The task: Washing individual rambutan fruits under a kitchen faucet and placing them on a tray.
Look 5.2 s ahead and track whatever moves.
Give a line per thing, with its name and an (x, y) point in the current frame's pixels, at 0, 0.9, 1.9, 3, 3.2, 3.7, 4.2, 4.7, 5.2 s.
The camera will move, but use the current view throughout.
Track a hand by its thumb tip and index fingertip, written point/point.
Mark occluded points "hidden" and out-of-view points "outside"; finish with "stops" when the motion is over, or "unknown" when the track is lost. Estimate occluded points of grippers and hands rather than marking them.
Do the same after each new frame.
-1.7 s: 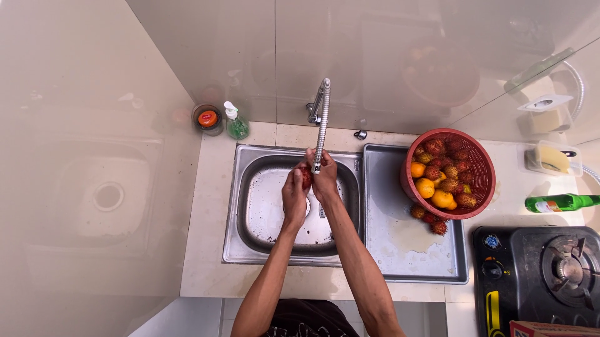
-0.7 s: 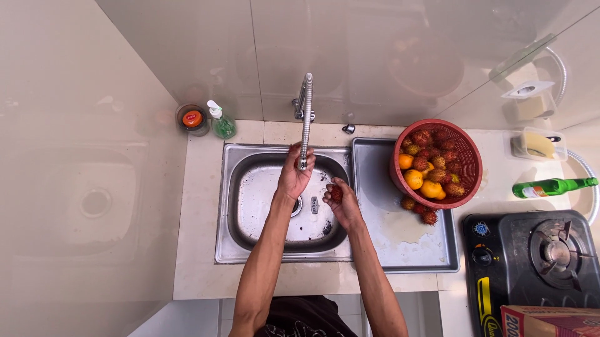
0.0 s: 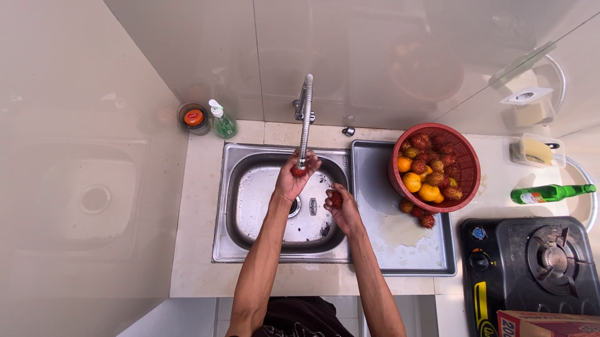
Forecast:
red rambutan: (298, 170) (306, 163) (299, 191) hidden hidden hidden hidden hidden hidden
dark red rambutan: (337, 199) (338, 202) (325, 211) hidden hidden hidden hidden hidden hidden
red rambutan: (427, 221) (427, 221) (427, 221) (427, 221) (427, 221) (430, 219) (390, 206) (347, 191) (301, 175)
left hand: (301, 156)/(305, 149) (298, 154)/(301, 150) (308, 195)/(294, 191) (327, 237)/(317, 222) (338, 244)/(327, 227) (334, 238)/(324, 224) (331, 238)/(321, 225) (315, 236)/(305, 224) (294, 225)/(287, 216)
right hand: (335, 185)/(332, 186) (336, 189)/(333, 189) (320, 200)/(319, 199) (444, 144)/(433, 152) (427, 156)/(441, 146) (415, 221)/(433, 215) (430, 212)/(437, 212) (428, 222)/(431, 220) (303, 166)/(297, 164)

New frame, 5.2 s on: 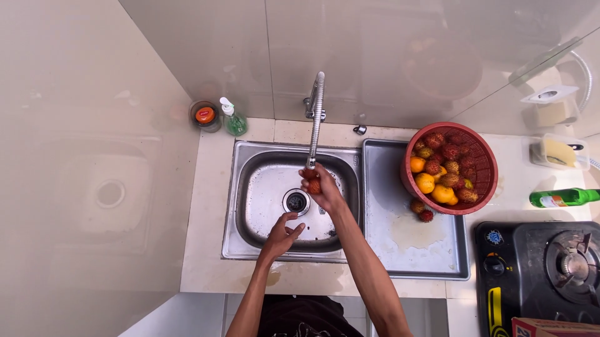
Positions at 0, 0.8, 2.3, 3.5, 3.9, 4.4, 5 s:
red rambutan: (310, 174) (298, 172) (308, 163) (318, 161) (305, 169) (306, 166) (317, 162)
orange-red rambutan: (314, 186) hidden (340, 177) (339, 183) (335, 183) stops
left hand: (302, 225)/(296, 215) (304, 174)/(295, 167) (312, 148)/(315, 150) (312, 154)/(321, 148) (303, 150)/(311, 159) (304, 153)/(312, 158) (312, 152)/(315, 151)
right hand: (313, 165)/(307, 163) (299, 152)/(302, 153) (344, 163)/(336, 166) (336, 174)/(335, 171) stops

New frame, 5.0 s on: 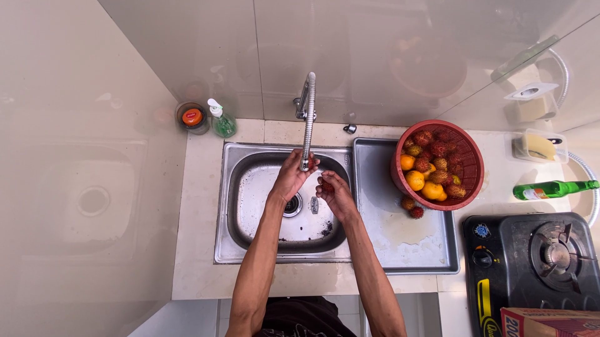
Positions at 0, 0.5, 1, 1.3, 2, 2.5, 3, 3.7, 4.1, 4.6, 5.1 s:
red rambutan: (308, 163) (297, 166) (268, 171) (278, 175) (278, 177) (279, 173) (289, 180) (288, 174) (296, 162) (299, 163) (299, 168)
orange-red rambutan: (325, 186) (318, 183) (312, 179) (308, 177) (299, 171) (299, 162) (299, 159) (305, 174) (310, 185) (298, 184) (286, 183)
left hand: (303, 153)/(306, 152) (295, 153)/(296, 150) (261, 158)/(266, 157) (274, 165)/(276, 158) (274, 167)/(280, 164) (294, 162)/(292, 158) (299, 169)/(293, 157) (289, 171)/(283, 160) (286, 158)/(289, 149) (302, 174)/(289, 160) (294, 183)/(278, 162)
right hand: (324, 176)/(322, 174) (314, 169)/(312, 168) (304, 151)/(296, 164) (304, 144)/(297, 162) (298, 143)/(296, 164) (299, 163)/(297, 148) (298, 153)/(289, 155) (302, 157)/(303, 156) (308, 158)/(300, 153) (297, 160)/(300, 160) (293, 159)/(296, 149)

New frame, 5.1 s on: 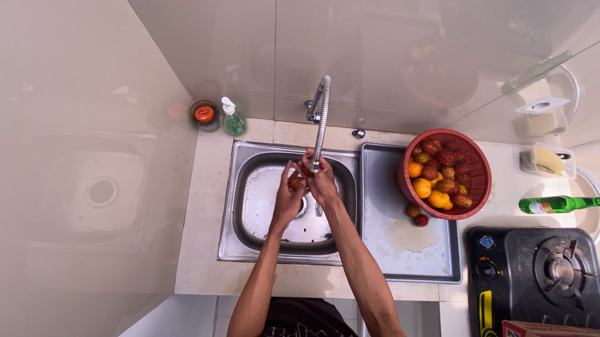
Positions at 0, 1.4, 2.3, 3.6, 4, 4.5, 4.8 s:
red rambutan: (308, 168) (313, 171) (314, 224) hidden hidden hidden hidden
orange-red rambutan: (294, 183) (283, 185) (297, 211) hidden hidden hidden hidden
deep red rambutan: (421, 220) (421, 220) (421, 220) (421, 220) (404, 220) (381, 221) (320, 183)
yellow-brown rambutan: hidden hidden hidden hidden hidden (378, 208) (315, 171)
left hand: (302, 183)/(287, 162) (279, 174)/(283, 172) (311, 215)/(304, 205) (330, 239)/(322, 226) (327, 244)/(320, 231) (310, 240)/(305, 230) (302, 226)/(295, 214)
right hand: (303, 159)/(306, 150) (313, 152)/(307, 163) (301, 202)/(303, 220) (430, 210)/(448, 204) (419, 212)/(428, 213) (382, 212)/(383, 201) (320, 162)/(312, 160)

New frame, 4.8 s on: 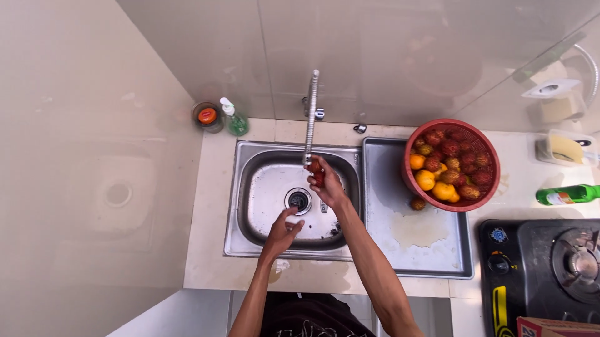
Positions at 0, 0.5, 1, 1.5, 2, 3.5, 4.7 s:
deep red rambutan: (319, 179) (298, 170) (293, 173) (289, 180) (287, 181) (284, 178) (302, 158)
yellow-brown rambutan: (314, 167) (306, 157) (300, 161) (303, 163) hidden (306, 166) (298, 170)
left hand: (303, 222)/(297, 210) (305, 173)/(294, 167) (297, 175)/(288, 174) (283, 180)/(292, 172) (290, 180)/(291, 175) (281, 177)/(283, 176) (299, 167)/(294, 160)
right hand: (319, 158)/(311, 157) (317, 144)/(302, 151) (301, 145)/(296, 144) (306, 144)/(299, 154) (300, 148)/(299, 158) (308, 146)/(302, 159) (306, 147)/(302, 151)

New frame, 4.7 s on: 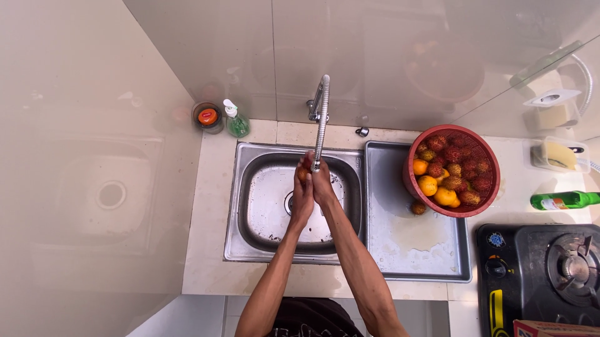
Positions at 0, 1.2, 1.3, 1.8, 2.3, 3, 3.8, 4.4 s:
deep red rambutan: (307, 163) (312, 168) (312, 169) (309, 169) (313, 171) (336, 183) (333, 183) (323, 180)
yellow-brown rambutan: (302, 174) (279, 181) (286, 188) (283, 178) (294, 174) (314, 166) (308, 164) (308, 170)
left hand: (303, 172)/(298, 164) (286, 179)/(282, 172) (282, 171)/(288, 177) (277, 167)/(284, 170) (293, 168)/(296, 162) (312, 155)/(321, 155) (306, 150)/(314, 160) (306, 155)/(307, 161)
right hand: (309, 151)/(305, 155) (309, 158)/(311, 162) (313, 155)/(307, 159) (308, 157)/(303, 158) (312, 158)/(307, 157) (338, 172)/(333, 172) (334, 172)/(329, 171) (322, 177)/(320, 165)

